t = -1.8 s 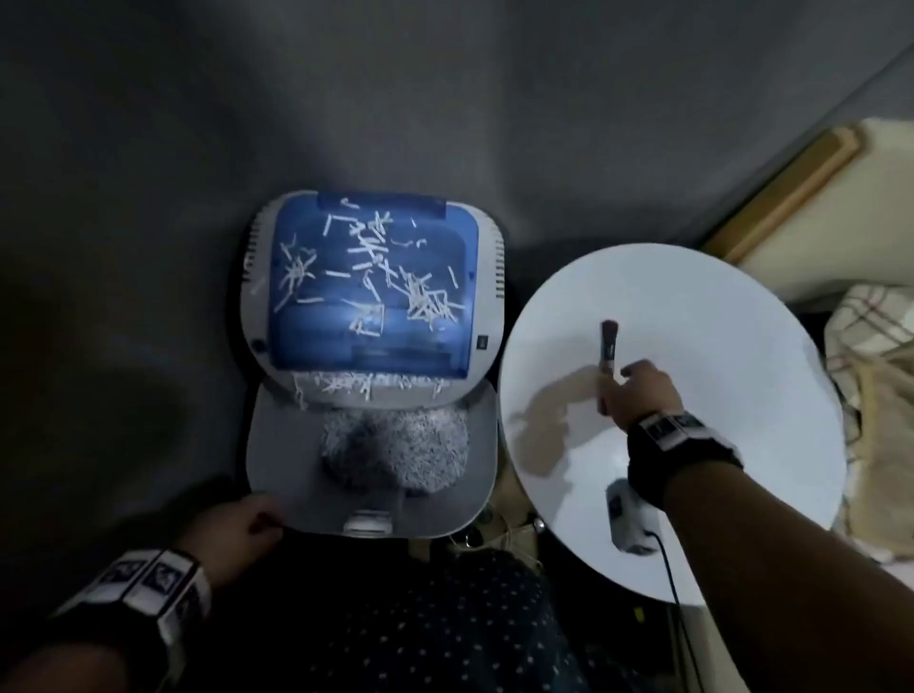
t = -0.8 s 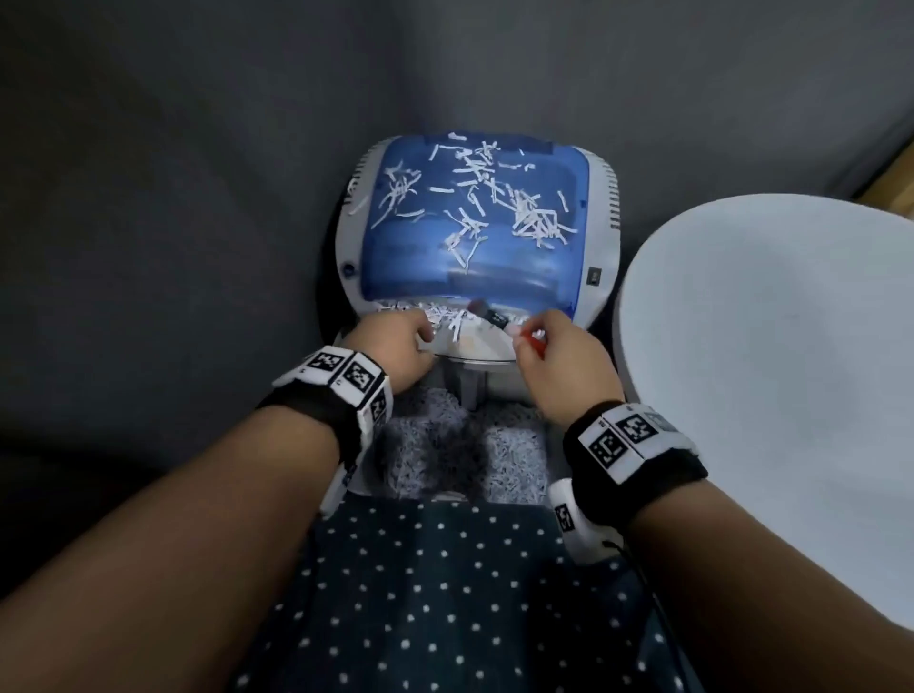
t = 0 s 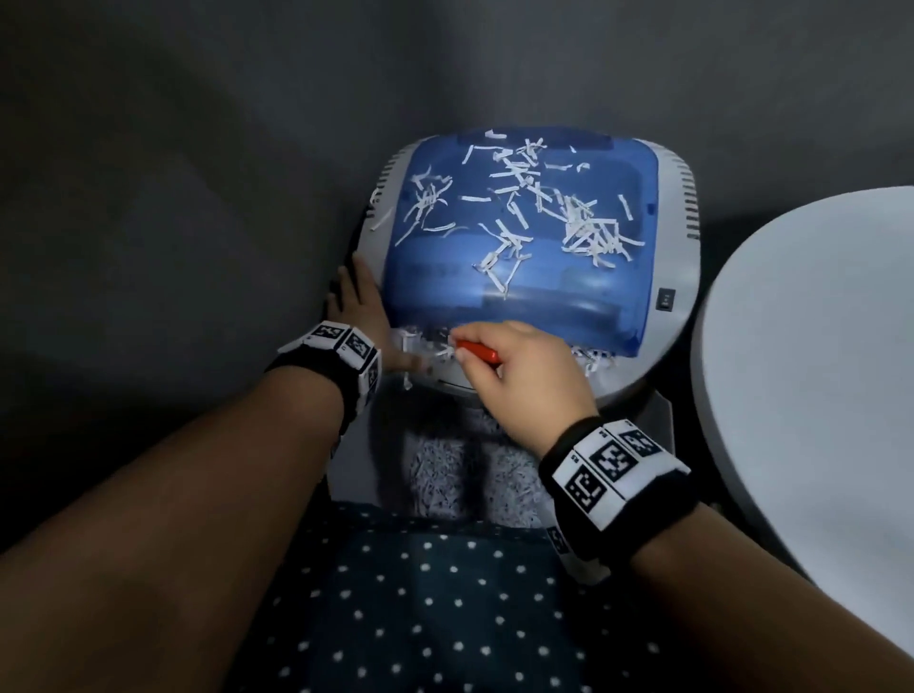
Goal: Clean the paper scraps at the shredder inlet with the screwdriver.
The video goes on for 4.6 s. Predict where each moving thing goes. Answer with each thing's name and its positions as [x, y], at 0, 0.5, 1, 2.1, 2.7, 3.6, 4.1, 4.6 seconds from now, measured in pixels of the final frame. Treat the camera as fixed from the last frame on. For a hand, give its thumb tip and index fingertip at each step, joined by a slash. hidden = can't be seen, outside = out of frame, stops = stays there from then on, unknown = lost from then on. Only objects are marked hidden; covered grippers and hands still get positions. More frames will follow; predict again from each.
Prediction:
small red-handled brush: [468, 346] [430, 348] [592, 363] [479, 358] [501, 355] [538, 362] [498, 350] [447, 342]
left hand: [425, 367]/[345, 260] [428, 369]/[354, 254] [434, 346]/[349, 251] [431, 363]/[358, 252] [428, 364]/[361, 251] [431, 354]/[360, 251] [416, 374]/[363, 254] [407, 380]/[356, 250]
right hand: [457, 349]/[447, 329] [425, 352]/[423, 342] [588, 350]/[587, 354] [469, 338]/[477, 358] [500, 341]/[501, 353] [532, 351]/[536, 357] [479, 339]/[482, 345] [435, 330]/[445, 336]

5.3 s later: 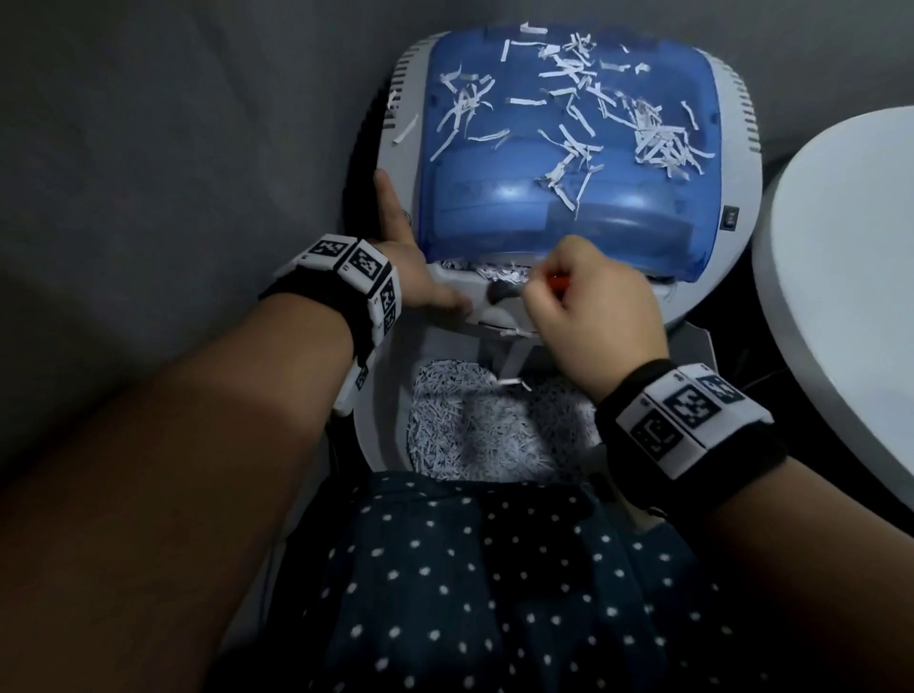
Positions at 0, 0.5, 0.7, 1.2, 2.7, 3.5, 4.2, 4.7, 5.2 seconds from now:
small red-handled brush: [534, 287] [650, 272] [665, 283] [625, 287] [520, 276] [607, 256] [597, 294] [561, 295] [548, 289]
left hand: [462, 310]/[379, 174] [468, 301]/[374, 171] [472, 302]/[371, 165] [463, 300]/[375, 171] [457, 306]/[376, 151] stops
right hand: [529, 270]/[535, 277] [648, 254]/[637, 271] [661, 274]/[655, 287] [620, 274]/[605, 278] [517, 264]/[509, 264] [615, 226]/[614, 241] [600, 292]/[580, 290] [565, 293]/[545, 287] [546, 288]/[529, 282]

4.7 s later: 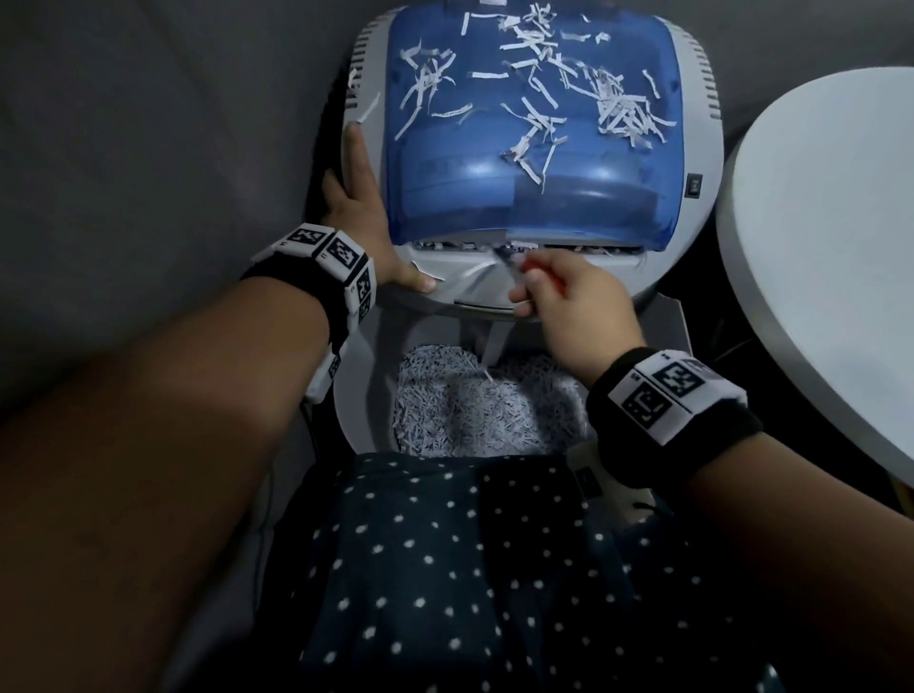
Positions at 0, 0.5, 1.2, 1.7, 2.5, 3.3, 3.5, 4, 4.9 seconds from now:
small red-handled brush: [531, 270] [518, 265] [487, 215] [476, 243] [608, 229] [563, 265] [500, 271] [471, 264] [512, 231]
right hand: [534, 267]/[515, 263] [515, 263]/[500, 258] [475, 197]/[475, 204] [474, 235]/[472, 235] [609, 209]/[594, 233] [559, 260]/[543, 261] [518, 263]/[504, 268] [481, 258]/[472, 256] [497, 215]/[506, 225]

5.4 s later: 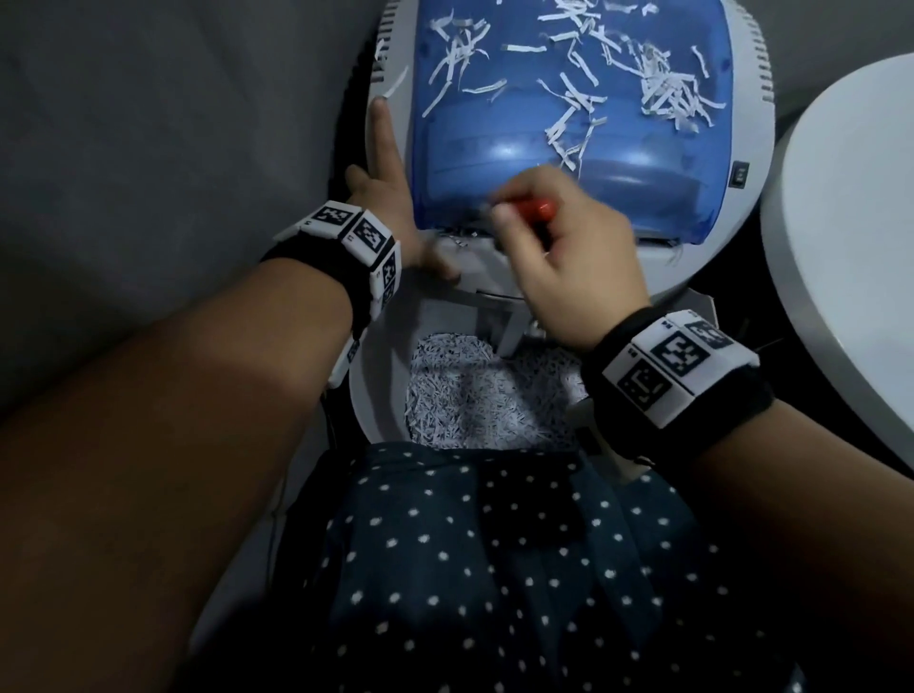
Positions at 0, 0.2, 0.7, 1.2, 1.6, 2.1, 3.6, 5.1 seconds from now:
small red-handled brush: [510, 212] [558, 219] [548, 219] [692, 222] [637, 254] [547, 250] [552, 220] [561, 257]
right hand: [499, 206]/[495, 204] [545, 209]/[547, 219] [539, 209]/[531, 207] [716, 198]/[700, 213] [626, 241]/[613, 243] [553, 248]/[537, 256] [545, 194]/[550, 203] [560, 247]/[554, 250]

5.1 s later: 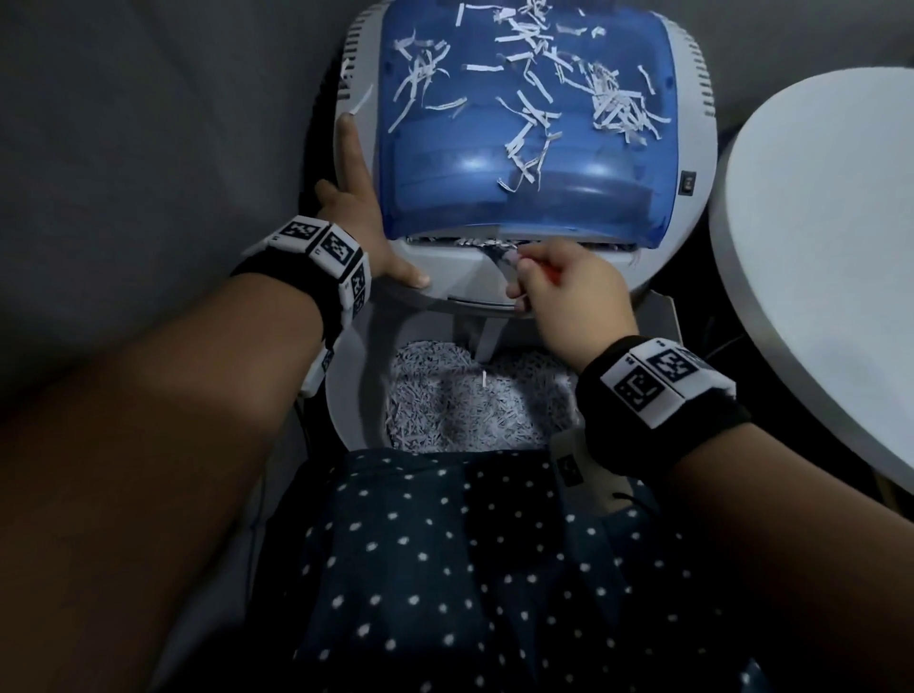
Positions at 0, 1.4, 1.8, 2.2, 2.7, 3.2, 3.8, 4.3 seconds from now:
small red-handled brush: [524, 263] [465, 237] [544, 231] [645, 255] [568, 256] [486, 254] [469, 240] [479, 227]
right hand: [522, 253]/[518, 257] [459, 225]/[457, 225] [528, 220]/[522, 225] [642, 245]/[635, 250] [559, 247]/[549, 245] [488, 248]/[478, 247] [467, 236]/[465, 232] [472, 207]/[478, 217]

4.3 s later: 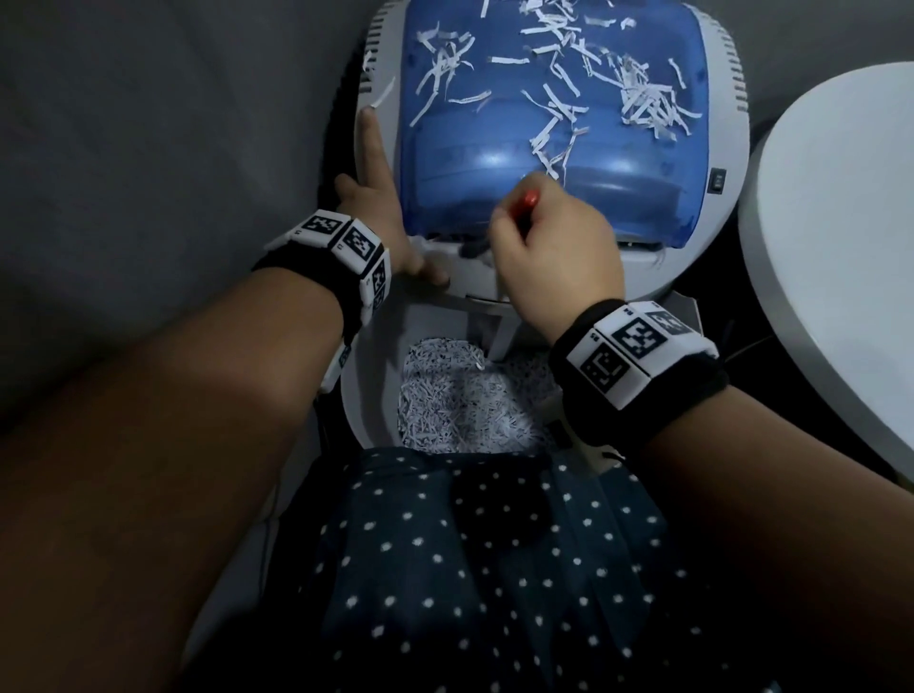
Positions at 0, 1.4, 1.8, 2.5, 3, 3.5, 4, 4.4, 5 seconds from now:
small red-handled brush: [503, 224] [533, 260] [551, 246] [511, 216] [641, 213] [629, 260] [540, 249] [483, 256] [518, 219]
left hand: [445, 279]/[357, 117] [444, 278]/[357, 116] [443, 278]/[355, 117] [445, 280]/[356, 118] [442, 277]/[354, 115] [444, 280]/[357, 114] [443, 279]/[355, 117] [422, 268]/[357, 115] [441, 277]/[353, 117]
right hand: [496, 204]/[502, 214] [540, 251]/[547, 255] [533, 232]/[542, 239] [497, 192]/[508, 199] [648, 191]/[649, 196] [628, 245]/[636, 248] [531, 236]/[543, 238] [480, 252]/[485, 246] [509, 194]/[516, 207]

